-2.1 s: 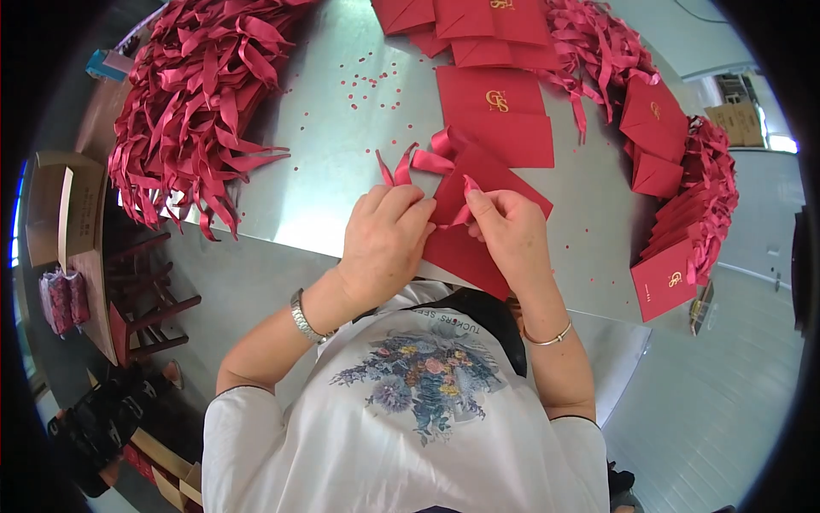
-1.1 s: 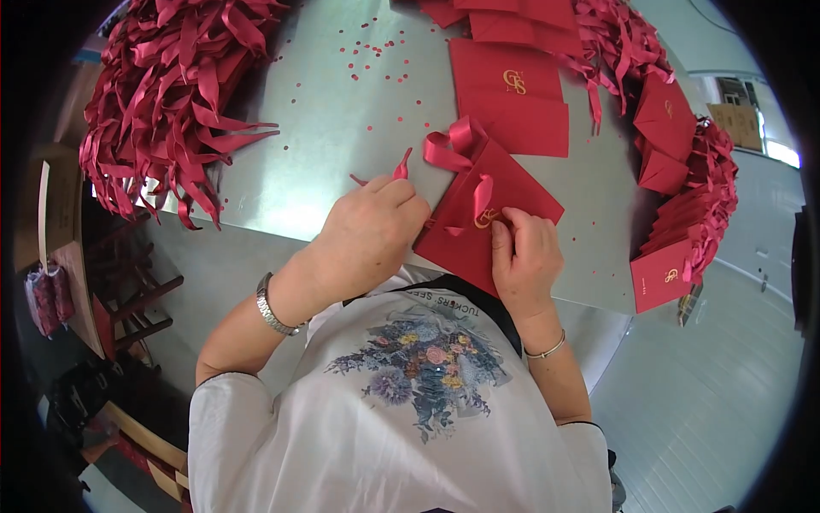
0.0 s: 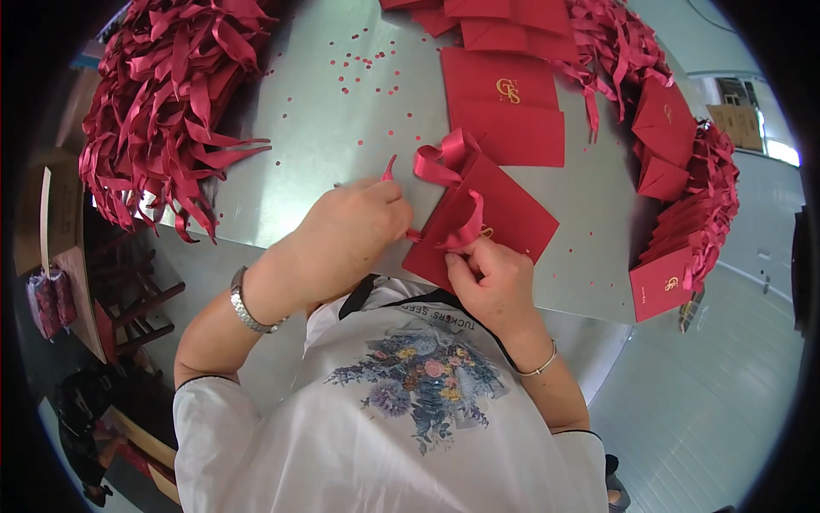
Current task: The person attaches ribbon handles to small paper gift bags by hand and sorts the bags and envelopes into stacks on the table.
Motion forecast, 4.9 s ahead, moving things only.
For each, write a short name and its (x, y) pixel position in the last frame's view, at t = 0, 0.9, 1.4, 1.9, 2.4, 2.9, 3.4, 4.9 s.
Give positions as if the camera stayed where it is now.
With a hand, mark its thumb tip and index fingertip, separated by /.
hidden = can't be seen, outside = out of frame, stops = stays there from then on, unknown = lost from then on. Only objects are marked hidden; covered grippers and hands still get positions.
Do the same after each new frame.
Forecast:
red paper gift bag with gold logo: (483, 226) (482, 226) (485, 221) (480, 222) (488, 222) (501, 218) (622, 266) (659, 261)
pink satin ribbon: (466, 227) (423, 229) (453, 210) (434, 223) (433, 224) (501, 194) (648, 265) hidden
left hand: (382, 234)/(387, 230) (352, 208)/(356, 205) (423, 219)/(439, 196) (419, 157)/(421, 151) (390, 174)/(394, 142) (448, 238)/(446, 221) (643, 247)/(653, 229) (583, 205)/(599, 181)
right hand: (454, 255)/(463, 257) (453, 255)/(457, 254) (449, 259)/(447, 221) (450, 259)/(445, 226) (465, 254)/(472, 228) (485, 280)/(507, 272) (639, 305)/(659, 304) (678, 288)/(688, 302)

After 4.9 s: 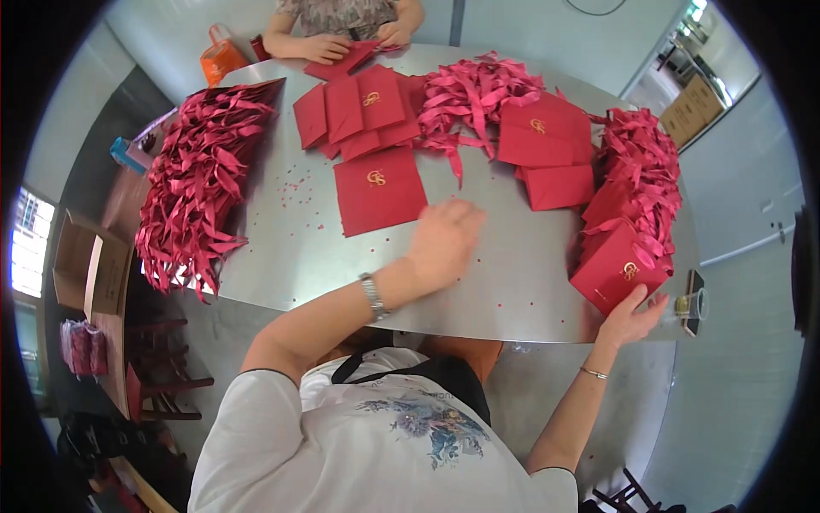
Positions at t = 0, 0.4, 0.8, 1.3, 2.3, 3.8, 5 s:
red paper gift bag with gold logo: (381, 191) (382, 229) (384, 243) (386, 253) (374, 286) (356, 288) (360, 294)
pink satin ribbon: hidden hidden hidden (441, 185) (402, 194) (408, 211) (383, 259)
pink satin ribbon: hidden hidden hidden (474, 184) (478, 208) stops
left hand: (473, 243)/(477, 217) (395, 285)/(388, 248) (382, 256)/(385, 229) (407, 239)/(412, 213) (391, 253)/(392, 242) (366, 264)/(386, 256) (332, 216)/(337, 208)
right hand: (643, 286)/(668, 296) (632, 282)/(657, 276) (448, 167)/(449, 155) (499, 244)/(499, 235) (438, 249)/(431, 226) (389, 268)/(397, 273) (394, 250)/(390, 245)

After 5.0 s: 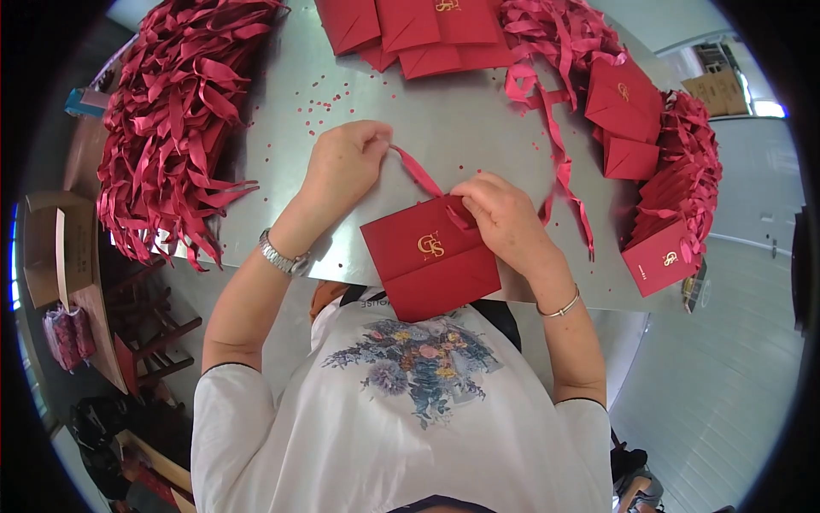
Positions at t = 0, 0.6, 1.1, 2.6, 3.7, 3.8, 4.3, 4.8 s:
red paper gift bag with gold logo: (430, 258) (445, 240) (435, 248) (430, 266) stops
pink satin ribbon: (451, 209) (490, 217) (501, 245) (473, 221) (456, 227) (452, 223) (456, 219) (463, 226)
left hand: (380, 147)/(383, 135) (387, 206)/(390, 188) (378, 218)/(377, 205) (389, 234)/(392, 225) (391, 243)/(396, 238) (391, 244)/(396, 239) (388, 236)/(394, 229) (386, 236)/(394, 227)
right hand: (469, 202)/(462, 194) (550, 237)/(550, 222) (552, 300)/(549, 286) (419, 245)/(421, 238) (417, 250)/(422, 252) (413, 246)/(419, 249) (411, 238)/(416, 237) (423, 244)/(425, 240)

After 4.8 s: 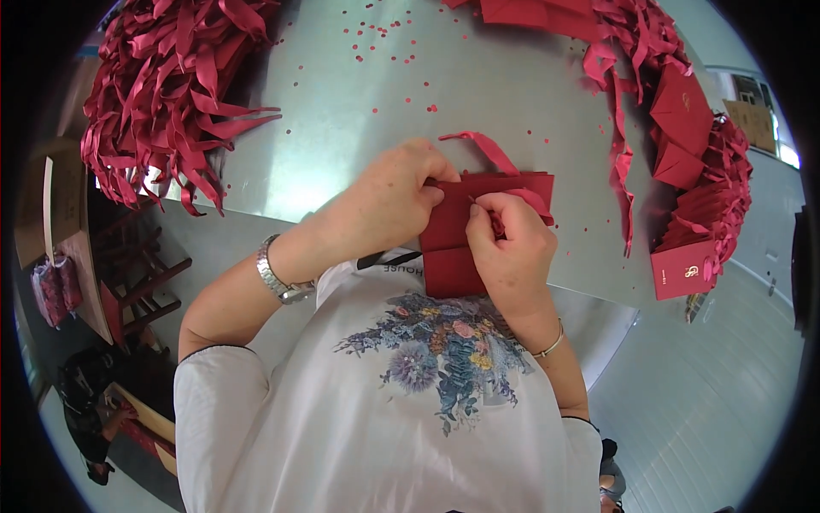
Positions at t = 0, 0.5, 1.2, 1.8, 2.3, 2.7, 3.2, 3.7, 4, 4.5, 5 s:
red paper gift bag with gold logo: (479, 233) (486, 226) (481, 228) (485, 221) (484, 214) (489, 223) (482, 198) (464, 186) (465, 185) (465, 187) (465, 195)
pink satin ribbon: (525, 198) (523, 194) (515, 187) (498, 179) (494, 191) (504, 198) (525, 197) (497, 151) (448, 154) (456, 150) (471, 156)
left hand: (433, 192)/(444, 183) (435, 189)/(445, 183) (437, 193)/(444, 182) (434, 176)/(444, 183) (426, 187)/(432, 188) (422, 190)/(424, 192) (412, 169)/(422, 166) (375, 133)/(384, 128) (327, 60)/(332, 58) (396, 96)/(424, 68) (445, 124)/(460, 115)
right hand: (476, 208)/(481, 205) (468, 205)/(473, 204) (465, 197)/(468, 196) (447, 196)/(450, 192) (435, 206)/(442, 206) (423, 231)/(439, 213) (520, 238)/(537, 218) (499, 210)/(531, 170) (499, 210)/(529, 170) (505, 179)/(519, 164) (485, 143)/(477, 158)

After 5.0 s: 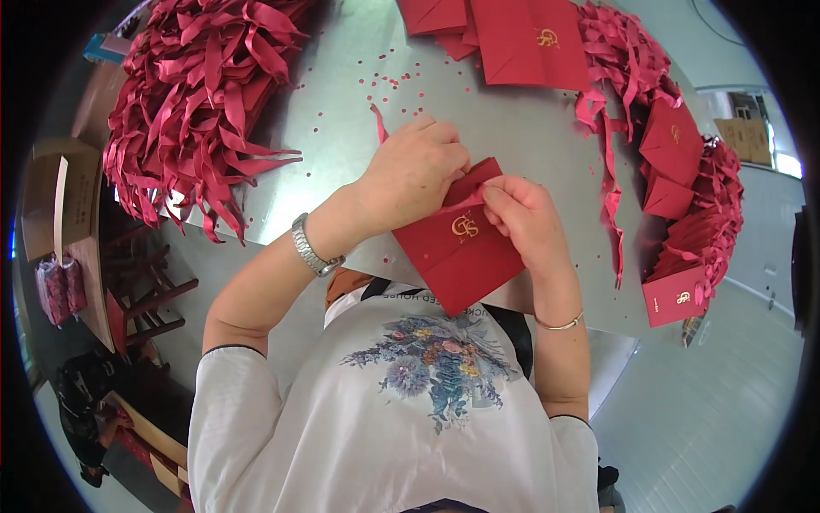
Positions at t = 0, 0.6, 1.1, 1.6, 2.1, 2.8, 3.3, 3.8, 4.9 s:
red paper gift bag with gold logo: (464, 237) (465, 245) (470, 265) (463, 275) (474, 279) (478, 259) (481, 255) (475, 253) (485, 254)
pink satin ribbon: (469, 201) (461, 213) (466, 245) (448, 257) (459, 252) (474, 214) (466, 230) (472, 212) (472, 207)
left hand: (446, 171)/(459, 163) (438, 190)/(446, 184) (459, 190)/(458, 185) (429, 158)/(445, 145) (398, 241)/(421, 236) (415, 200)/(431, 194) (420, 208)/(434, 198) (398, 201)/(409, 190) (463, 208)/(464, 195)
right hand: (482, 190)/(475, 203) (491, 194)/(489, 196) (496, 196)/(489, 182) (481, 206)/(474, 197) (508, 211)/(503, 199) (501, 213)/(502, 189) (465, 235)/(472, 234) (513, 197)/(513, 190) (554, 177)/(556, 158)

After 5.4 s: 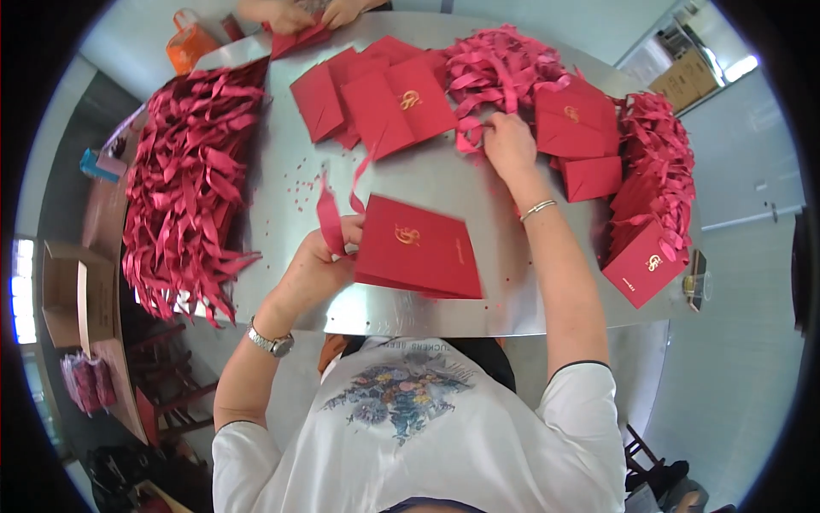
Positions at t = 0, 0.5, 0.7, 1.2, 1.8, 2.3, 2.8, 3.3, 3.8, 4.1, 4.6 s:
red paper gift bag with gold logo: (416, 248) (394, 240) (393, 240) (393, 253) (397, 289) (407, 299) (406, 298) (413, 293) (416, 300) (408, 302) (407, 302)
pink satin ribbon: (331, 221) (337, 180) (341, 177) (354, 179) (365, 207) (382, 218) (380, 219) (385, 214) stops
pink satin ribbon: (516, 209) (510, 242) (488, 241) (481, 239) (486, 246) (412, 258) (429, 262) (459, 268) (429, 262) stops
left hand: (360, 257)/(367, 246) (360, 232)/(349, 206) (367, 225)/(355, 205) (372, 229)/(376, 209) (379, 246)/(388, 240) (335, 244)/(339, 235) (353, 300)/(351, 290) (363, 300)/(360, 282) (368, 304)/(365, 290) stops
right hand: (491, 125)/(495, 123) (426, 187)/(429, 180) (390, 207)/(393, 201) (383, 212)/(389, 209) (390, 250)/(397, 231) (407, 269)/(408, 239) (441, 279)/(432, 235) (532, 340)/(527, 286) (394, 304)/(401, 303) (383, 303)/(398, 302) (383, 298)/(384, 289)

